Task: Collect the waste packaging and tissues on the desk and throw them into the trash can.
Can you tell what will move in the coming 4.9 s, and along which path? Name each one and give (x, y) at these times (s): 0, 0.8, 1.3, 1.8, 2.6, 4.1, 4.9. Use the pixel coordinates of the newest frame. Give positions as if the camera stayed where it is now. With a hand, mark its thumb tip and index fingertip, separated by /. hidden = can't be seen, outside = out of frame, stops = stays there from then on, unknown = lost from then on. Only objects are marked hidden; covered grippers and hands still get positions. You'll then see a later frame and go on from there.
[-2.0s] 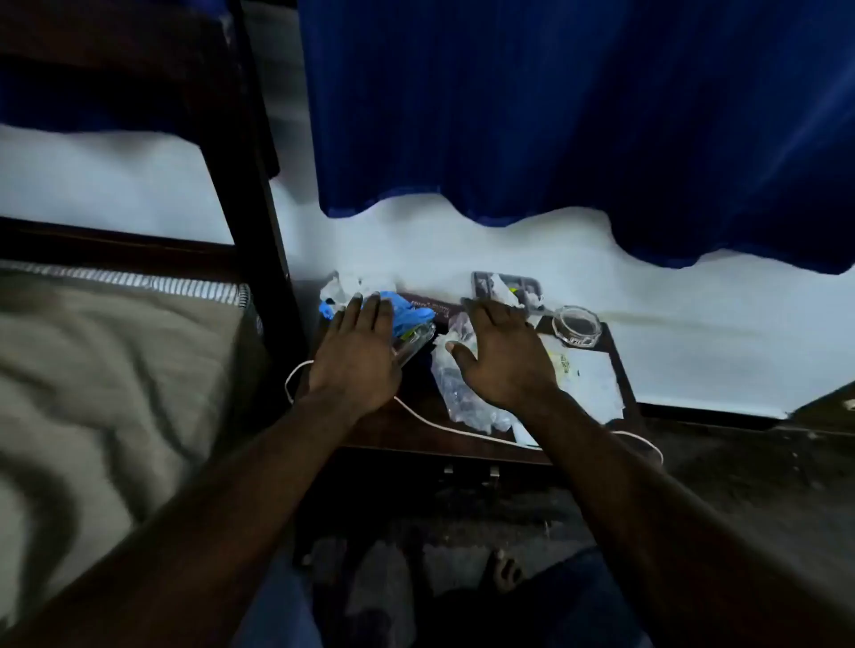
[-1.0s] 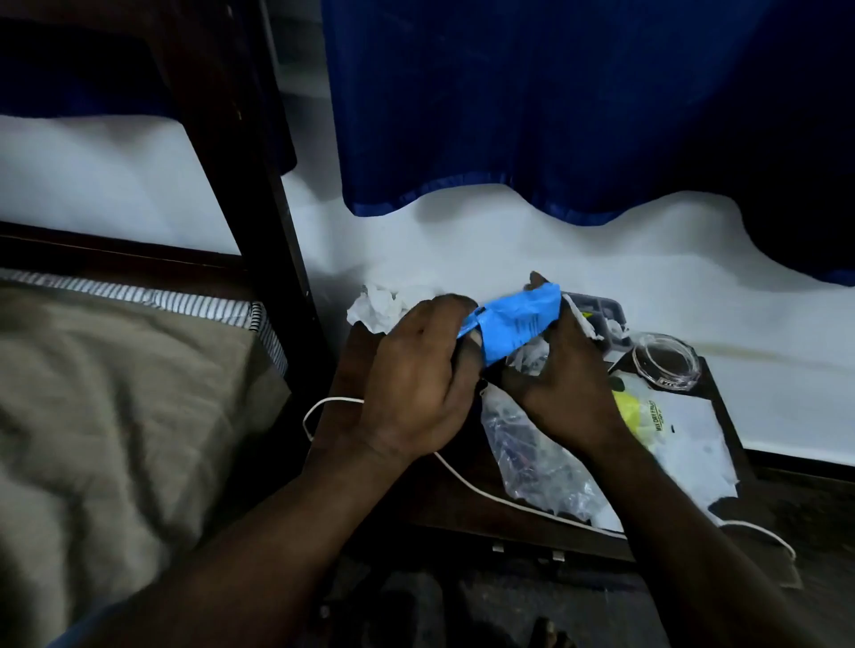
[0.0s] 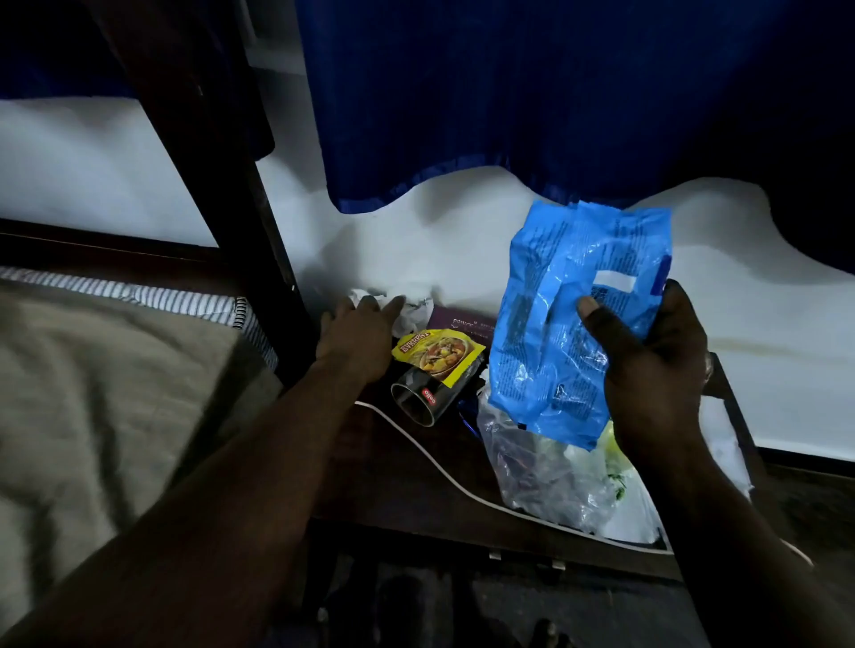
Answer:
blue plastic packet: (577, 321) (590, 328) (635, 335) (633, 330) (623, 332) (733, 344) (746, 369)
large crumpled white tissue: (398, 310) (401, 279) (473, 345) (430, 365) (377, 392) (525, 444) (513, 430)
small yellow sachet: (438, 354) (438, 354) (438, 354) (452, 331) (428, 339) (539, 397) (532, 404)
clear plastic bag: (545, 470) (545, 470) (545, 470) (545, 470) (545, 470) (545, 470) (580, 412)
left hand: (381, 345)/(397, 293) (378, 292)/(367, 278) (491, 294)/(427, 329) (465, 360)/(442, 329) (403, 376)/(404, 354) (543, 344)/(515, 363) (536, 360)/(523, 348)
right hand: (590, 299)/(612, 287) (607, 298)/(639, 283) (661, 311)/(701, 301) (653, 305)/(692, 299) (640, 309)/(677, 296) (776, 361)/(788, 332) (837, 297)/(837, 358)

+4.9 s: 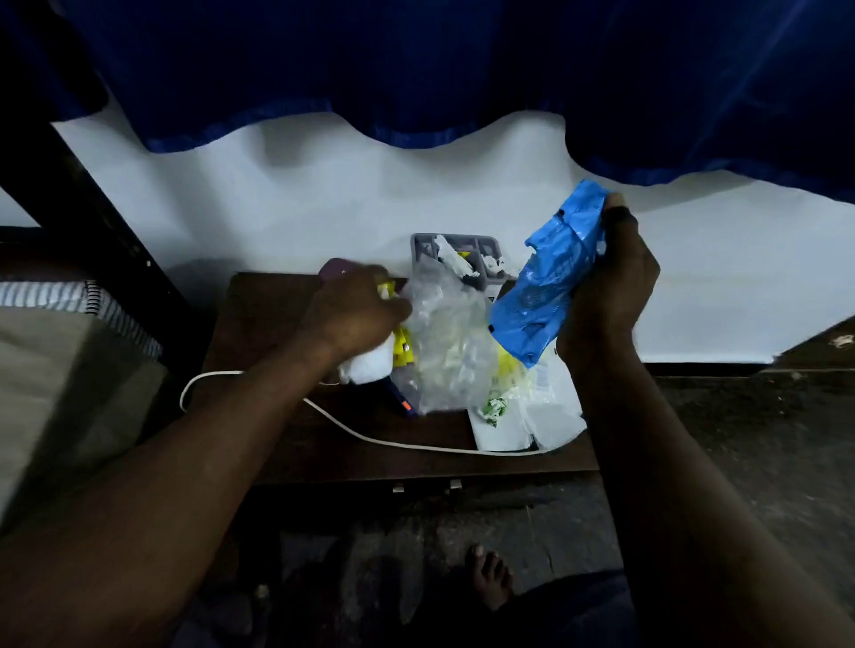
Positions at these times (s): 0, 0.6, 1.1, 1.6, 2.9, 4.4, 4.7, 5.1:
blue plastic packet: (550, 274) (524, 295) (505, 311) (620, 334) outside outside hidden hidden
large crumpled white tissue: (369, 361) (373, 317) (430, 344) hidden hidden hidden hidden hidden
small yellow sachet: (399, 341) (343, 239) (411, 257) hidden hidden hidden hidden hidden
clear plastic bag: (445, 341) (424, 280) (457, 302) (529, 403) outside hidden hidden hidden
left hand: (403, 301)/(393, 293) (381, 262)/(361, 259) (427, 266)/(455, 240) (539, 269)/(560, 293) outside/(789, 647) (824, 558)/(833, 555) (695, 457)/(703, 446) (416, 379)/(432, 364)
right hand: (609, 203)/(609, 253) (564, 234)/(584, 262) (523, 276)/(541, 272) (573, 279)/(562, 285) outside outside/(854, 612) (774, 489)/(760, 482) (500, 380)/(505, 380)

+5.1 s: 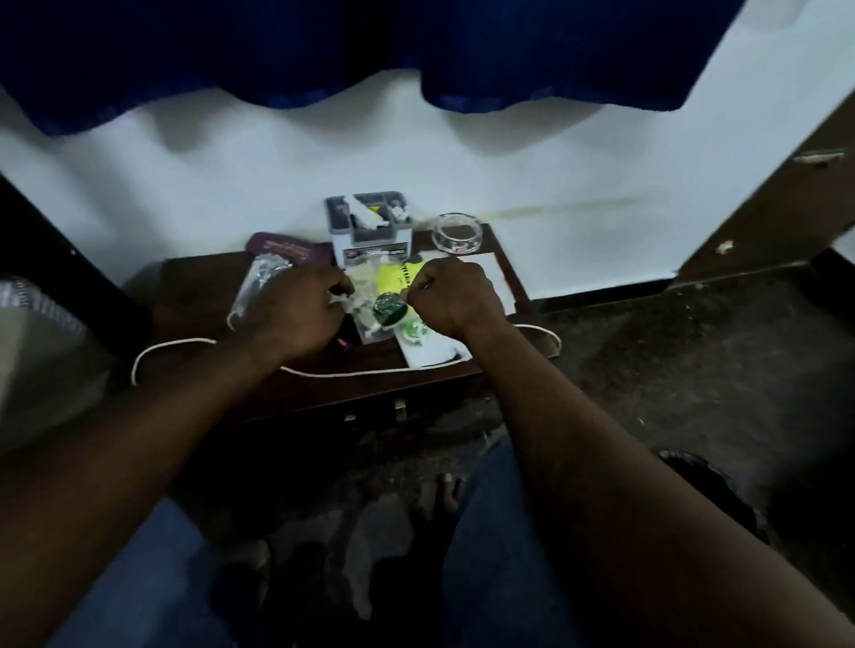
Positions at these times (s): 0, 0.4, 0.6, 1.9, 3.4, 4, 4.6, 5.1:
clear wrapper with yellow label: (390, 287) (390, 287) (372, 287) (369, 253) (277, 212) (310, 257) (282, 223) (255, 190)
left hand: (337, 306)/(350, 293) (324, 300)/(336, 279) (313, 285)/(325, 269) (339, 228)/(345, 226) (308, 199)/(298, 213) (320, 265)/(311, 255) (305, 261)/(307, 249) (255, 200)/(264, 192)
right hand: (406, 293)/(414, 295) (387, 302)/(392, 261) (384, 311)/(371, 263) (376, 222)/(369, 210) (307, 243)/(291, 230) (386, 245)/(382, 251) (378, 246)/(384, 249) (340, 259)/(347, 259)

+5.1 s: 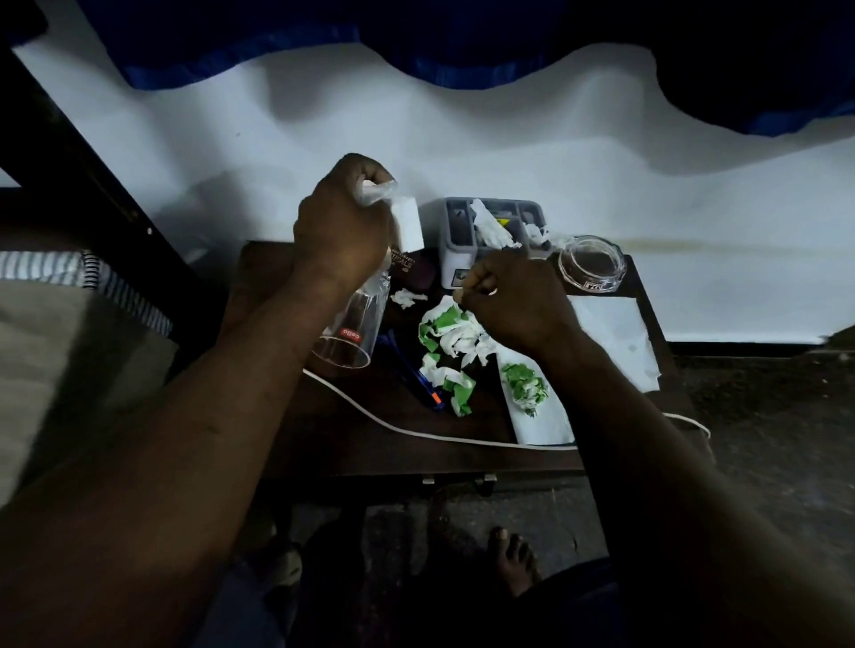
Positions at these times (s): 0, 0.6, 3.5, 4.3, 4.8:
clear wrapper with yellow label: (375, 191) (343, 206) hidden hidden hidden
green and white paper strip: (450, 383) (450, 383) (465, 389) (461, 252) (472, 281)
crumpled green and white wad: (525, 387) (525, 387) (525, 387) (521, 379) (559, 320)
left hand: (373, 204)/(385, 195) (363, 228)/(338, 229) (460, 375)/(471, 342) (481, 268)/(448, 276) (452, 298)/(462, 283)
right hand: (459, 291)/(468, 294) (405, 316)/(389, 303) (552, 308)/(522, 315) (510, 411)/(537, 369) (554, 309)/(555, 325)

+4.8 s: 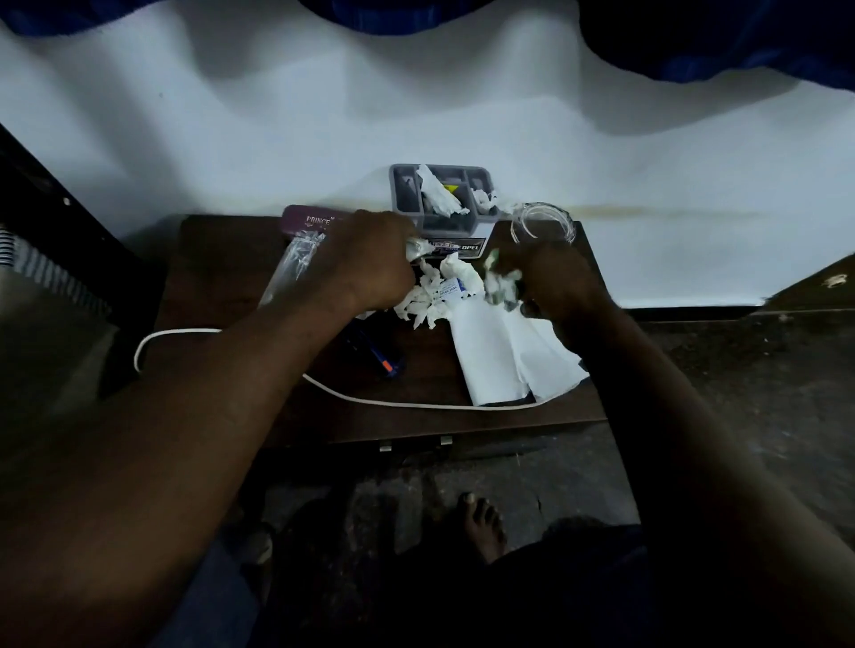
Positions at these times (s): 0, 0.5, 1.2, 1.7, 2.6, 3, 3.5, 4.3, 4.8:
torn white and green paper scraps: (433, 294) (433, 294) (433, 295) (444, 294) (396, 279) (390, 269) (345, 228) (388, 264) (412, 279)
green and white paper strip: (419, 247) hidden hidden hidden (418, 227) (397, 195) hidden hidden hidden
crumpled green and white wad: (501, 281) (507, 245) (561, 190) (510, 249) (470, 262) (497, 220) (426, 267) (493, 209) (546, 203)
white paper scrap with blue print: (462, 278) (462, 278) (501, 212) (500, 291) (479, 272) (470, 264) (439, 318) (471, 262) (505, 246)
left hand: (398, 264)/(409, 249) (428, 286)/(412, 253) (436, 278)/(423, 258) (436, 285)/(427, 263) (444, 256)/(414, 232) (416, 243)/(397, 225) (367, 188)/(371, 191) (393, 276)/(379, 254) (386, 286)/(386, 269)
right hand: (497, 271)/(497, 285) (493, 248)/(502, 251) (523, 193)/(535, 225) (464, 244)/(490, 275) (456, 271)/(474, 257) (458, 214)/(481, 233) (393, 283)/(421, 284) (460, 214)/(480, 240) (516, 219)/(505, 215)

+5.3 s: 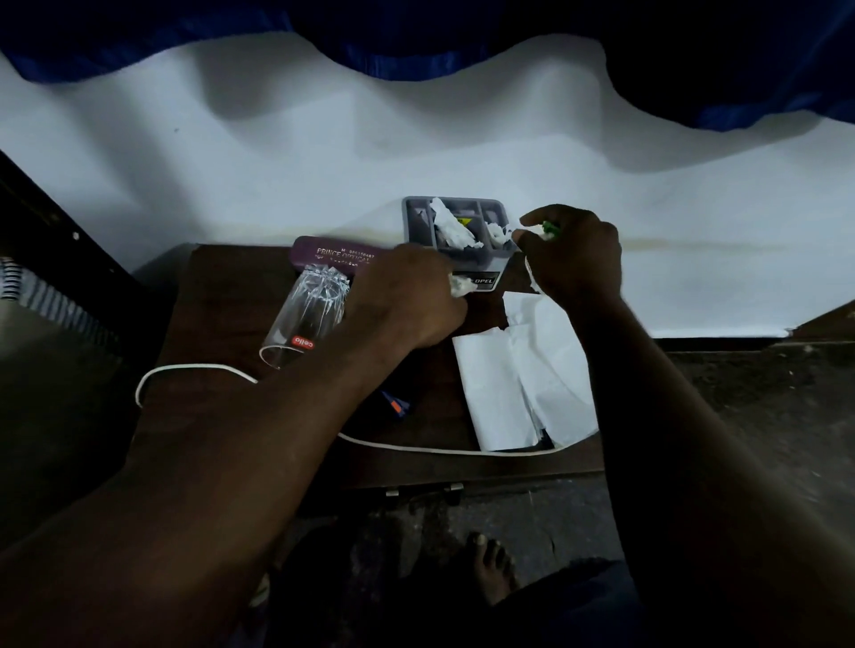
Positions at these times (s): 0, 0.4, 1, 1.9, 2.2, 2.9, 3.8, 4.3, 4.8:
torn white and green paper scraps: (461, 285) (450, 269) (403, 248) (362, 241) (362, 247) (353, 293) (423, 350) (710, 389) hidden
crumpled green and white wad: (550, 230) (540, 231) (577, 201) (498, 196) (517, 198) hidden hidden hidden hidden
white paper scrap with blue print: (532, 274) (530, 262) (526, 243) hidden hidden hidden hidden hidden hidden
long twisted white tissue: (453, 226) (453, 226) (453, 226) (486, 197) (483, 231) (376, 311) hidden hidden hidden
left hand: (460, 297)/(443, 281) (451, 278)/(436, 270) (424, 221)/(402, 223) (378, 217)/(367, 213) (387, 187)/(368, 225) (328, 231)/(343, 251) (401, 298)/(429, 299) (718, 372)/(728, 331) outside
right hand: (517, 224)/(525, 218) (521, 232)/(529, 239) (535, 200)/(548, 210) (477, 206)/(490, 202) (485, 216)/(491, 206) (394, 287)/(373, 281) (453, 297)/(390, 287) unknown

